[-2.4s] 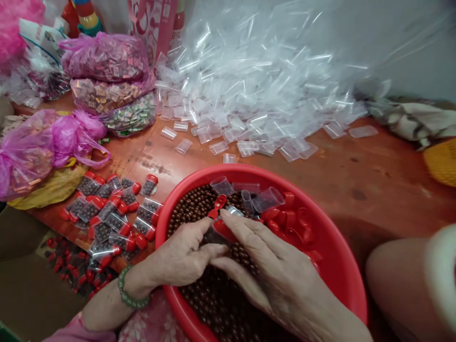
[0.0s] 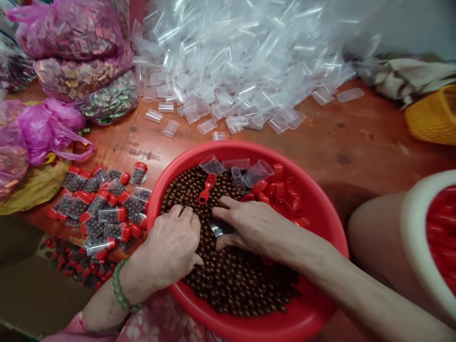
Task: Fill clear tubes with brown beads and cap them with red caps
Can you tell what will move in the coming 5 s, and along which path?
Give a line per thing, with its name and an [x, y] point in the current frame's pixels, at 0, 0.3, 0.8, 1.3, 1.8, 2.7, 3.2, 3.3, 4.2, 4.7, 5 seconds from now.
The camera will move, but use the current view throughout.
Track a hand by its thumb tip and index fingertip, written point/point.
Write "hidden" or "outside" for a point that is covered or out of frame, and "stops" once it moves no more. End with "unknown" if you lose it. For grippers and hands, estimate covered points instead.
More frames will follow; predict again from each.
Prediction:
clear plastic tube: [219, 229] [217, 229] [212, 230] [207, 242] [200, 225] [196, 213] [198, 213] [197, 213] [195, 211] stops
red flip cap: [207, 188] [207, 188] [207, 188] [214, 178] [218, 190] [203, 206] [212, 192] [203, 197] [231, 204] [223, 189] [201, 195]
left hand: [202, 255]/[197, 226] [189, 238]/[197, 225] [209, 244]/[220, 212] [220, 254]/[218, 244] [216, 237]/[214, 221] [216, 219]/[209, 218] [214, 235]/[213, 211] [214, 232]/[214, 211] [211, 224]/[213, 208] [195, 228]/[214, 205] [202, 227]/[213, 205]
right hand: [221, 240]/[220, 224] [215, 244]/[204, 232] [214, 253]/[193, 224] [217, 191]/[204, 194] [218, 197]/[208, 188] [211, 214]/[198, 200] [223, 196]/[210, 190] [216, 201]/[199, 198] [250, 207]/[225, 199] [236, 195]/[219, 189] [213, 201]/[202, 199]

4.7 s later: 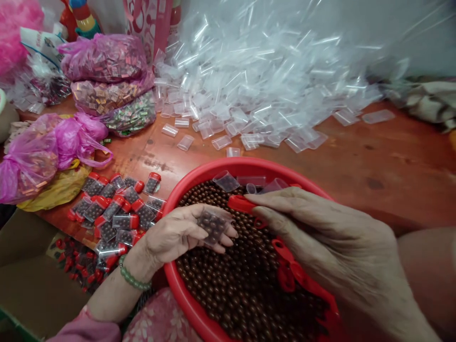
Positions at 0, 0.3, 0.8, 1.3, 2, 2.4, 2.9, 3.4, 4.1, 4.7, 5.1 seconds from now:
clear plastic tube: [212, 225] [212, 223] [212, 221] [210, 220] [200, 221] [206, 220] [206, 222] [209, 229] [148, 215] [114, 207] [114, 207]
red flip cap: [242, 204] [219, 208] [223, 211] [214, 213] [229, 220] [216, 216] [211, 213] [208, 223] [148, 204] [121, 196] [121, 196]
clear plastic tube: [226, 181] [226, 181] [226, 181] [226, 181] [226, 181] [226, 181] [226, 181] [226, 181] [225, 182] [214, 211] [206, 235]
left hand: [211, 240]/[230, 219] [219, 240]/[230, 219] [224, 237]/[227, 221] [225, 228]/[228, 226] [223, 221]/[226, 213] [231, 229]/[235, 215] [226, 224]/[234, 222] [232, 236]/[223, 238] [136, 207]/[134, 191] [193, 234]/[206, 207] [191, 233]/[205, 204]
right hand: [254, 212]/[238, 204] [230, 215]/[219, 212] [233, 220]/[223, 219] [226, 221]/[218, 223] [231, 225]/[231, 201] [198, 250]/[210, 201] [202, 231]/[205, 201] [198, 243]/[201, 205] [226, 186]/[231, 181] [220, 213]/[215, 217] [207, 244]/[194, 232]

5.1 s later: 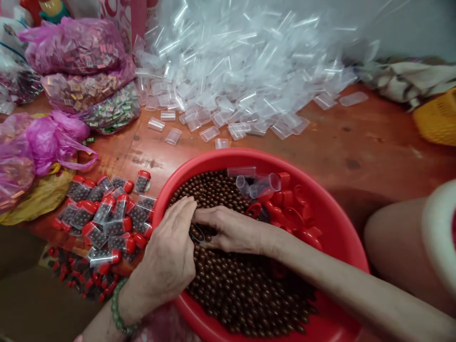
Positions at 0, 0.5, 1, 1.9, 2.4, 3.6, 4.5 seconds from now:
clear plastic tube: [199, 233] [216, 237] [235, 255] [225, 241] [237, 252] [211, 230] [200, 231]
red flip cap: hidden hidden hidden hidden hidden [244, 244] [229, 245]
left hand: [184, 233]/[196, 202] [225, 245]/[229, 216] [239, 261]/[244, 260] [243, 257]/[237, 228] [254, 268]/[251, 238] [245, 247]/[225, 216] [234, 246]/[219, 228]
right hand: [201, 240]/[187, 230] [221, 253]/[211, 240] [255, 268]/[239, 256] unknown

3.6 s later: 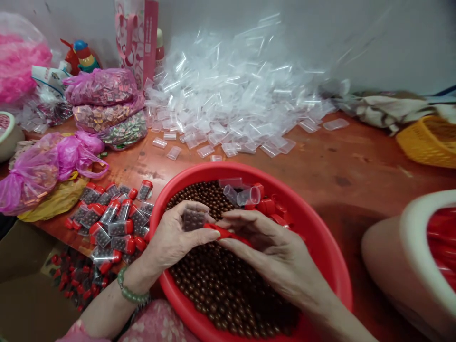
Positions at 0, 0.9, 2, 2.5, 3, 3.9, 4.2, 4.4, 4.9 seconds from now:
clear plastic tube: [195, 220] [192, 223] [203, 237] [206, 241] [201, 235] [191, 252] [143, 240] [124, 235] [105, 238]
red flip cap: [219, 232] [213, 233] [213, 228] [215, 232] [205, 225] [192, 238] [146, 227] [127, 223] [117, 234]
clear plastic tube: [249, 197] [249, 197] [249, 197] [249, 197] [249, 197] [249, 197] [249, 197] [249, 197] [229, 206]
left hand: [221, 235]/[209, 214] [213, 235]/[204, 223] [220, 246]/[231, 237] [222, 249]/[220, 250] [208, 235]/[208, 253] unknown
right hand: [221, 239]/[221, 219] [215, 242]/[199, 219] [210, 234]/[199, 218] [210, 237]/[198, 229] [190, 244]/[191, 208] [184, 254]/[181, 226] [218, 229]/[219, 194] [248, 203]/[253, 186] [226, 209]/[221, 205]

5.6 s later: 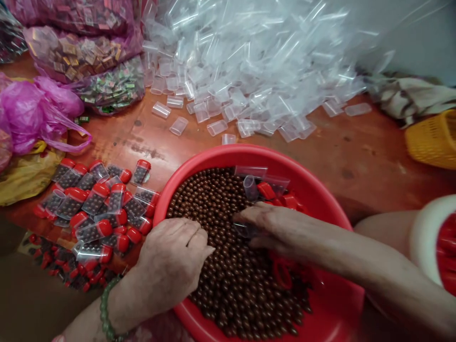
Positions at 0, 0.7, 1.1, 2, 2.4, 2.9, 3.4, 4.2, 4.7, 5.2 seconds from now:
clear plastic tube: [244, 229] [232, 234] [221, 239] [223, 242] [223, 245] [224, 236] [236, 251] [216, 236] [224, 258] [219, 248]
red flip cap: hidden hidden hidden hidden hidden hidden hidden [266, 248] [283, 259] [260, 250]
left hand: [210, 246]/[210, 240] [195, 237]/[206, 216] [212, 254]/[216, 206] [244, 252]/[244, 236] [243, 258]/[252, 253] [244, 258]/[245, 245] [249, 260]/[260, 253] [244, 247]/[240, 241] [250, 259]/[258, 259] [260, 265]/[238, 261]
right hand: [252, 238]/[237, 232] [214, 239]/[198, 233] [219, 256]/[201, 230] [264, 266]/[262, 269] [241, 260]/[247, 254] [288, 232]/[304, 239] [270, 227]/[265, 235] [262, 253]/[260, 240] [298, 269]/[278, 243] [255, 258]/[250, 234]

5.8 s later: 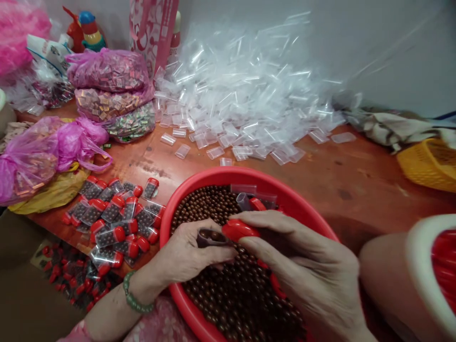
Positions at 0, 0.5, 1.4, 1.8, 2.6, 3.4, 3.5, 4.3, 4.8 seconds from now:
clear plastic tube: [212, 238] [215, 239] [210, 238] [208, 233] [199, 248] [124, 238] [111, 236] stops
red flip cap: [239, 231] [244, 227] [218, 226] [214, 220] [199, 233] [134, 232] [123, 232] stops
clear plastic tube: [244, 202] [244, 202] [244, 202] [244, 202] [244, 202] [239, 204] [235, 200] [223, 258] [219, 253]
left hand: [242, 253]/[232, 246] [238, 253]/[238, 252] [240, 253]/[229, 254] [231, 240]/[221, 256] [192, 215]/[207, 221] [161, 213]/[160, 197] [199, 231]/[205, 219] [213, 258]/[216, 256] [222, 258]/[233, 257]
right hand: [244, 235]/[243, 222] [245, 229]/[248, 216] [222, 232]/[217, 226] [196, 259]/[209, 210] [198, 251]/[193, 221] [233, 207]/[231, 196] [220, 206]/[223, 195] [209, 243]/[215, 254] [224, 249]/[222, 255]

